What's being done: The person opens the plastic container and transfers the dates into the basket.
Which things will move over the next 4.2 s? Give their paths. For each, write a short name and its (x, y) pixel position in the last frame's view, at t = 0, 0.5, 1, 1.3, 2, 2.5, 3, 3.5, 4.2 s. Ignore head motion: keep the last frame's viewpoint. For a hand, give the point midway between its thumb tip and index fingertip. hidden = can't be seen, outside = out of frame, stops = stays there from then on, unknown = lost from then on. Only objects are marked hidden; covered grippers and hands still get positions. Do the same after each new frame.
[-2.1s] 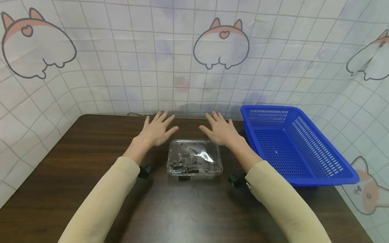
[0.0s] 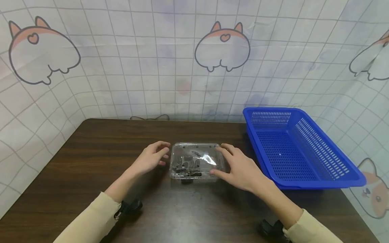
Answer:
left hand: (170, 146) (172, 152) stops
right hand: (212, 158) (211, 164) (209, 162) (208, 162) (211, 163) (212, 162) (215, 159) (218, 150) (220, 137)

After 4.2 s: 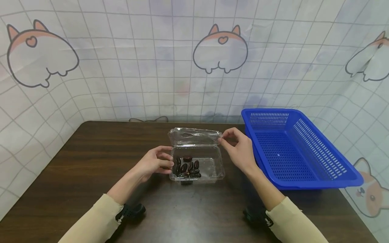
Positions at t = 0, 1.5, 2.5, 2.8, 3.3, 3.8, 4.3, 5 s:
right hand: (219, 138) (217, 134) (214, 138) (216, 139) (214, 139) (208, 143) (198, 152) (195, 160)

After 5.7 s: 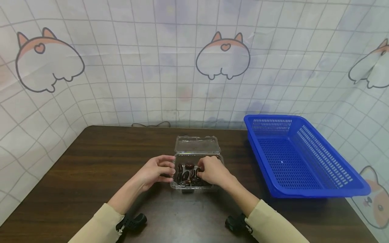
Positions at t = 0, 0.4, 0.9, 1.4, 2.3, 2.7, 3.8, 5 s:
dark brown date: (199, 171) (198, 171) (198, 170) (197, 166) (209, 166) (216, 164) (234, 154) (256, 151)
right hand: (197, 169) (195, 170) (196, 169) (196, 164) (207, 164) (214, 162) (231, 153) (252, 150)

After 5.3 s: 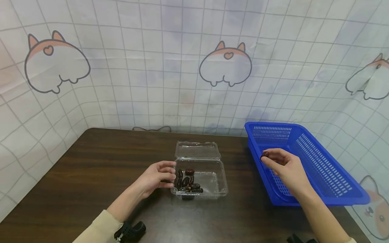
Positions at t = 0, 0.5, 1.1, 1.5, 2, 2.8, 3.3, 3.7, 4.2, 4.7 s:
dark brown date: (265, 155) (270, 156) (273, 159) (274, 160) (288, 169) (314, 186) stops
right hand: (259, 155) (265, 155) (269, 158) (271, 159) (268, 158) (250, 155) (237, 154) (228, 157) (216, 163) (205, 167)

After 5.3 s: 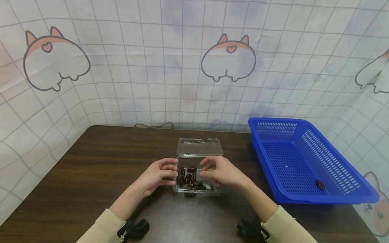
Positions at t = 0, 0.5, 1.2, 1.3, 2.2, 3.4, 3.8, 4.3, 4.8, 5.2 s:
dark brown date: (194, 177) (194, 177) (194, 177) (194, 177) (193, 178) (193, 172) (197, 171) (200, 168) (207, 165) (213, 165)
right hand: (199, 168) (198, 169) (194, 174) (193, 174) (193, 176) (193, 169) (196, 166) (200, 164) (207, 161) (212, 160)

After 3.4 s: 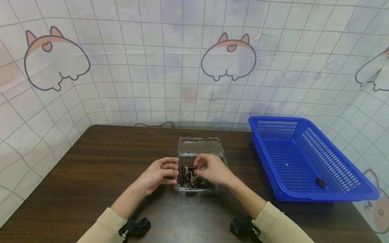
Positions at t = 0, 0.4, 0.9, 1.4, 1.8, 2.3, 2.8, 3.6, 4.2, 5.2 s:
dark brown date: (194, 171) (198, 170) (201, 167) (208, 164) (214, 164) (223, 159) (239, 153) (264, 150) (279, 154) (288, 165)
right hand: (194, 168) (197, 165) (201, 163) (208, 160) (213, 159) (222, 156) (237, 150) (262, 146) (275, 150) (284, 158)

